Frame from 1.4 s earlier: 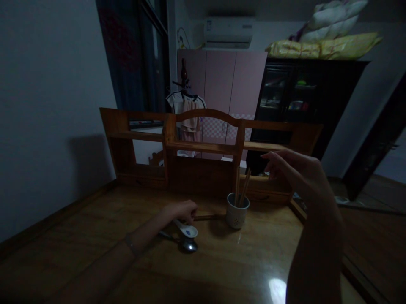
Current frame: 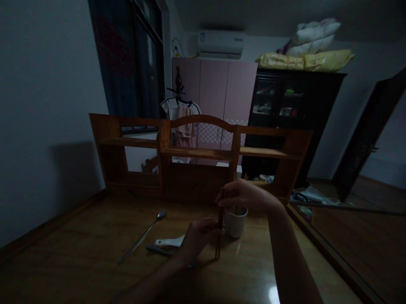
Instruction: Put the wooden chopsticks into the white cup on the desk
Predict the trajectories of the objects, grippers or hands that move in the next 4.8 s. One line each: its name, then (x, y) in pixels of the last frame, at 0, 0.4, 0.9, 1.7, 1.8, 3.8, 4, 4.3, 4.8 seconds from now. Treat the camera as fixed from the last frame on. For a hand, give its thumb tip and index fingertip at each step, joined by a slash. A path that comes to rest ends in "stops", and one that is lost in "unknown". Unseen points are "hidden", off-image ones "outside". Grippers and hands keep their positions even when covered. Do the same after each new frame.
pair of dark wooden chopsticks: (220, 225) (219, 225) (219, 226) (258, 187) (253, 194) (250, 198) (250, 198) (250, 198) hidden
left hand: (223, 232)/(223, 229) (223, 239)/(225, 237) (223, 244)/(226, 239) (220, 244)/(222, 244) (221, 244)/(224, 246) (208, 250)/(213, 259) (209, 251)/(214, 261) (209, 253)/(214, 262) (211, 250)/(217, 260)
right hand: (221, 206)/(216, 204) (222, 205)/(217, 205) (221, 206)/(218, 207) (280, 172)/(278, 175) (270, 176)/(269, 179) unknown

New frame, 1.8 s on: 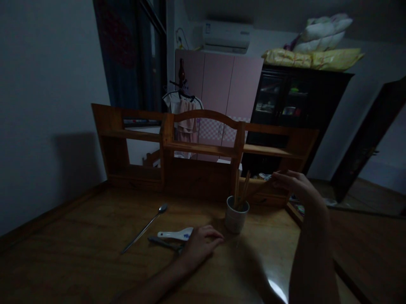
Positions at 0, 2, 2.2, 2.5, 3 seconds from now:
left hand: (223, 238)/(225, 240) (210, 243)/(215, 253) (211, 245)/(216, 254) (211, 246)/(216, 255) (212, 243)/(219, 253)

